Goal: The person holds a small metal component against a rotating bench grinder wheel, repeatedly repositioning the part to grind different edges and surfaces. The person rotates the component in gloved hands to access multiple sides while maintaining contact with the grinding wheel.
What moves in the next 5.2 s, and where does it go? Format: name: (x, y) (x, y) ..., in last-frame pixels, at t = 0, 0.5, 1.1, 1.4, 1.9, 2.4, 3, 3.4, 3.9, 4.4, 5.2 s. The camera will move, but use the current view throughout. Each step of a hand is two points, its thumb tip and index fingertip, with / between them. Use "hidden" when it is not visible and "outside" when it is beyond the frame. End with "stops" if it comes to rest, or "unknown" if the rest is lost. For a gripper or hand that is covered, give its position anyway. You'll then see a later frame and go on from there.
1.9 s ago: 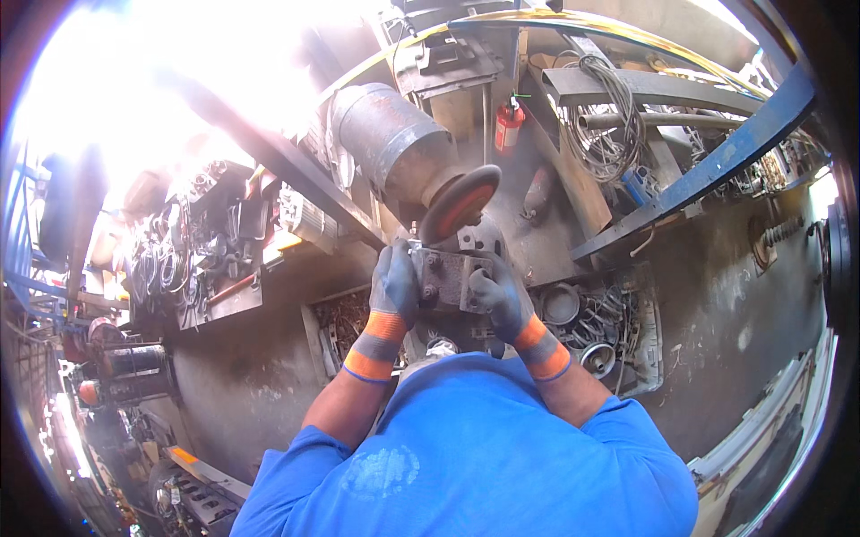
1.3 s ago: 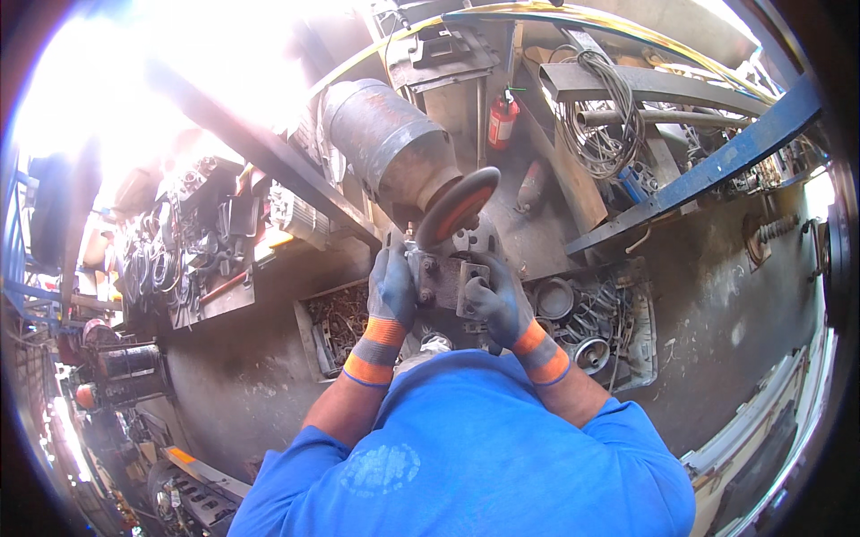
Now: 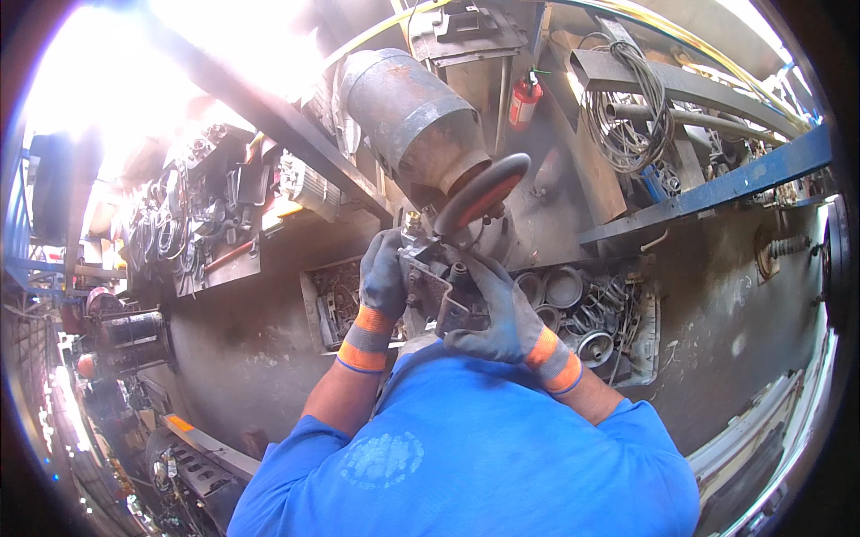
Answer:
metal valve assembly with mounting bracket: (437, 279) (445, 264) (438, 269) (437, 264) (433, 271) (447, 270) (443, 258) (440, 253) (435, 296) (417, 303) (430, 289)
left hand: (408, 251)/(413, 236) (418, 234)/(419, 221) (408, 233)/(412, 222) (411, 235)/(413, 223) (396, 239)/(407, 231) (422, 237)/(423, 223) (406, 218)/(418, 220) (402, 222)/(411, 223) (382, 271)/(392, 267) (386, 301)/(402, 304) (409, 287)/(428, 275)
right hand: (450, 333)/(459, 250) (465, 296)/(468, 239) (463, 303)/(464, 246) (469, 298)/(460, 241) (456, 322)/(458, 255) (470, 301)/(462, 250) (463, 280)/(453, 247) (459, 276)/(450, 254) (478, 273)/(442, 272) (422, 288)/(415, 280) (429, 261)/(422, 251)

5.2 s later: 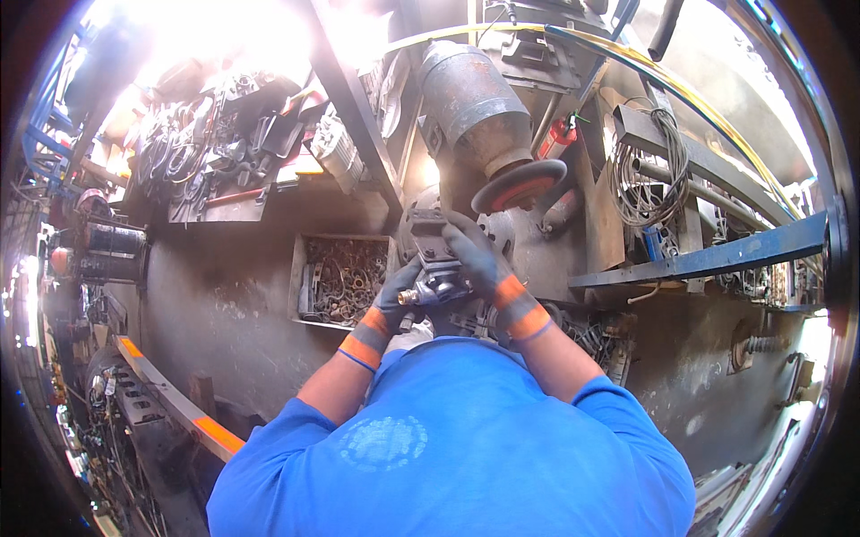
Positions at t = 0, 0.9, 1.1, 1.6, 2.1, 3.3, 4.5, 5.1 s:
metal valve assembly with mounting bracket: (438, 268) (477, 258) (476, 257) (466, 251) (468, 249) (475, 259) (481, 259) (489, 263)
left hand: (418, 261)/(438, 256) (464, 242)/(467, 247) (465, 237)/(471, 245) (463, 227)/(465, 234) (465, 230)/(466, 238) (462, 247)/(465, 253) (471, 243)/(475, 247) (489, 241)/(476, 254)
right hand: (448, 239)/(441, 232) (479, 254)/(475, 246) (480, 253)/(474, 250) (472, 242)/(466, 236) (476, 243)/(470, 243) (476, 259)/(477, 247) (480, 260)/(477, 252) (504, 251)/(484, 252)

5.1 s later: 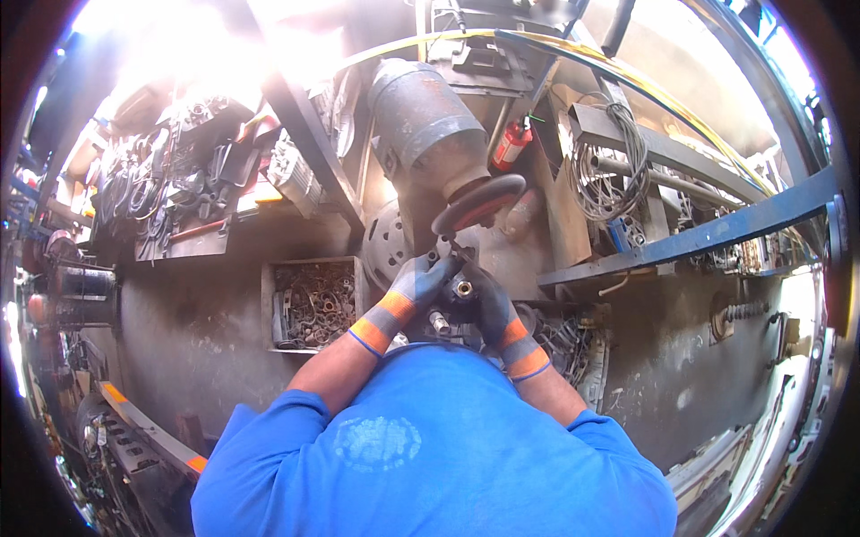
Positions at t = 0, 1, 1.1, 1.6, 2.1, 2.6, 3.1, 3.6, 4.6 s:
metal valve assembly with mounting bracket: (457, 278) (455, 272) (458, 271) (452, 273) (453, 270) (457, 268) (450, 271) (440, 269) (452, 285)
left hand: (455, 257)/(444, 270) (444, 259)/(449, 264) (446, 255)/(451, 261) (439, 264)/(444, 268) (438, 262)/(445, 266) (447, 265)/(451, 264) (438, 264)/(450, 267) (430, 270)/(444, 269) (447, 280)/(445, 278)
right hand: (471, 265)/(451, 267) (463, 272)/(457, 266) (466, 270)/(459, 262) (453, 274)/(452, 272) (455, 275)/(455, 267) (459, 271)/(460, 265) (453, 280)/(455, 266) (440, 290)/(452, 269) (456, 296)/(452, 286)

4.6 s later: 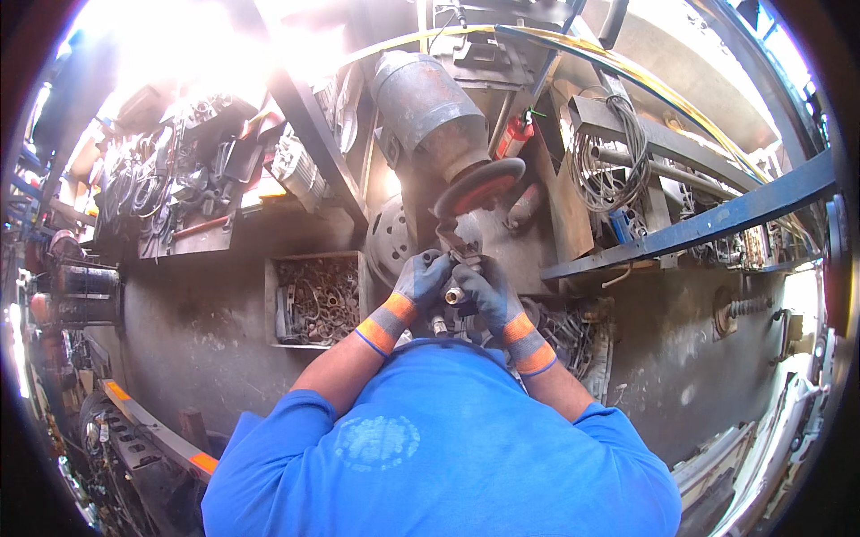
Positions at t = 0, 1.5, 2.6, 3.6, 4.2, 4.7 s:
metal valve assembly with mounting bracket: (454, 273) (462, 259) (444, 254) (440, 255) (454, 261) (431, 263)
left hand: (449, 267)/(447, 266) (456, 237)/(456, 250) (438, 226)/(436, 244) (430, 225)/(426, 241) (444, 236)/(439, 247) (413, 274)/(418, 257)
right hand: (458, 281)/(454, 273) (471, 248)/(464, 246) (449, 234)/(427, 232) (449, 228)/(423, 229) (462, 233)/(436, 237) (428, 286)/(444, 252)

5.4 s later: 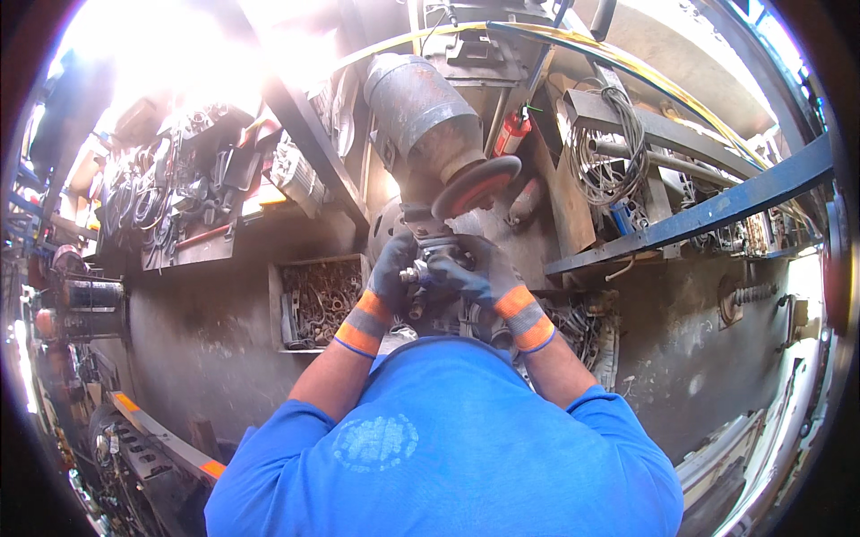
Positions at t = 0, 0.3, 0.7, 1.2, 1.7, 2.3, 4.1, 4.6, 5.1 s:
metal valve assembly with mounting bracket: (433, 258) (431, 253) (426, 251) (431, 248) (441, 254) (423, 248) stops
left hand: (407, 236)/(432, 231) (413, 228)/(445, 221) (411, 235)/(429, 237) (417, 225)/(433, 233) (435, 233)/(448, 241) (421, 237)/(425, 229) (427, 264)/(425, 236) stops
right hand: (436, 267)/(447, 244) (441, 252)/(445, 240) (429, 251)/(434, 241) (436, 248)/(432, 241) (449, 260)/(441, 249) (429, 260)/(420, 250) (453, 236)/(425, 232) stops

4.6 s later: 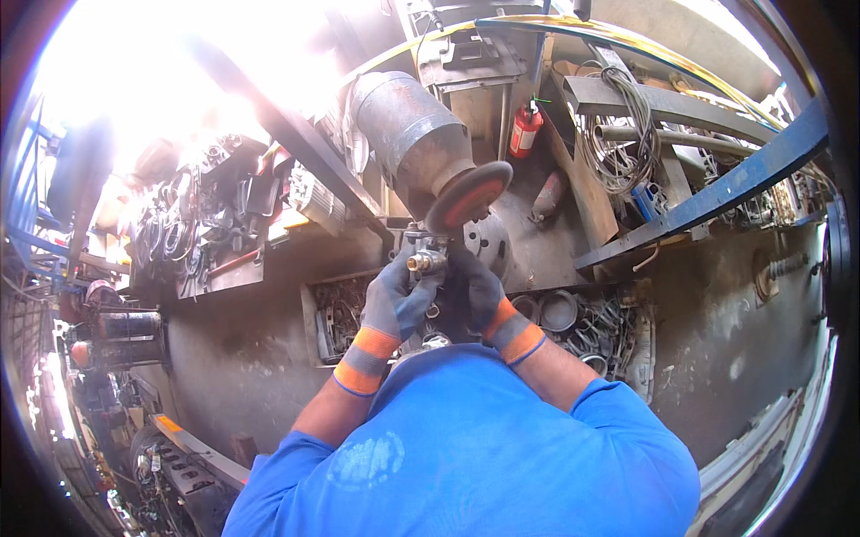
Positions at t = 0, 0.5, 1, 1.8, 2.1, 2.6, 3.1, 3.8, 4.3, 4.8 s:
metal valve assembly with mounting bracket: (427, 258) (426, 258) (429, 256) (448, 256) (429, 258) (442, 254) (440, 255) (435, 274) (428, 260) (418, 255)
left hand: (435, 277)/(429, 246) (436, 281)/(431, 249) (441, 279)/(438, 253) (452, 272)/(450, 252) (439, 281)/(430, 247) (453, 273)/(450, 251) (448, 276)/(443, 249) (435, 293)/(428, 261) (415, 250)/(426, 244) (406, 240)/(423, 236)
right hand: (456, 246)/(430, 243) (453, 250)/(427, 248) (457, 249)/(434, 245) (473, 245)/(449, 245) (454, 253)/(432, 248) (467, 244)/(445, 243) (463, 247)/(441, 246) (453, 280)/(439, 270) (433, 264)/(425, 249) (418, 266)/(417, 258)

